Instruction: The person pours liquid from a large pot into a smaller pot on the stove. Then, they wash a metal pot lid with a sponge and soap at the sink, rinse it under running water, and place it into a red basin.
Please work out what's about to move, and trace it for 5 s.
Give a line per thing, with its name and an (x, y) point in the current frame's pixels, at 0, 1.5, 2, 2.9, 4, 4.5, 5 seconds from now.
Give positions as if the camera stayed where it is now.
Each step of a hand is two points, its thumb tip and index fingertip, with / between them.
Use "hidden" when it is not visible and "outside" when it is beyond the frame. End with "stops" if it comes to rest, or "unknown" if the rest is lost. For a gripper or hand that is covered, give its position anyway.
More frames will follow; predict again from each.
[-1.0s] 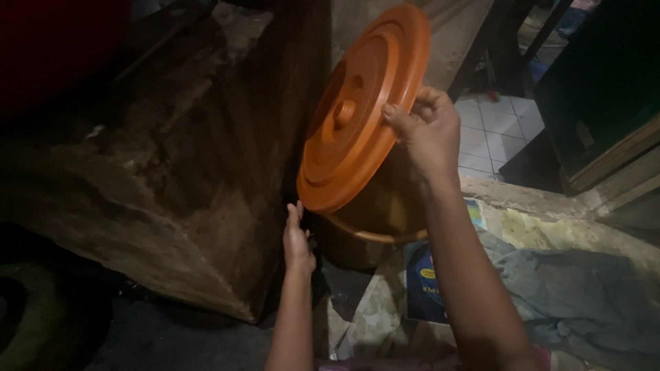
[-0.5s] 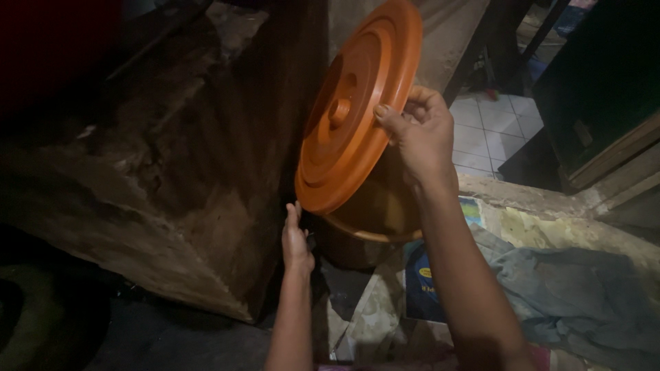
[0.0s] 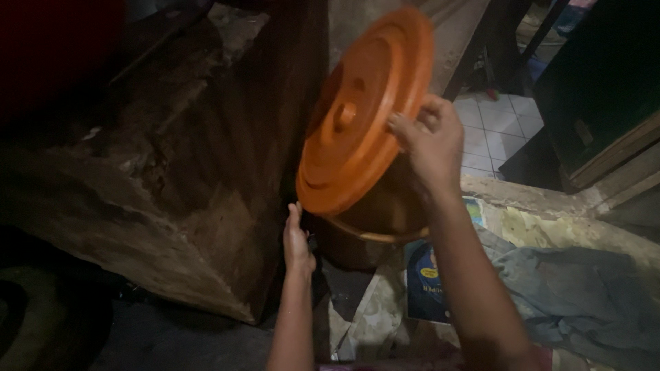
orange plastic bucket lid: (362, 112) (379, 174) (379, 174) (379, 174) (379, 174) (379, 174) hidden
red basin with metal pot lid and dishes: (56, 54) (56, 54) (56, 54) (31, 54) (444, 161) (429, 175) (406, 167)
left hand: (290, 204)/(297, 201) (351, 209)/(337, 177) (350, 174)/(308, 141) outside (336, 212)/(309, 195) (360, 200)/(351, 188) (347, 197)/(338, 189)
right hand: (398, 119)/(414, 103) (372, 242)/(372, 206) (356, 200)/(357, 170) (187, 43)/(199, 45) (611, 183)/(585, 169) (519, 188)/(507, 190) (483, 155)/(470, 156)

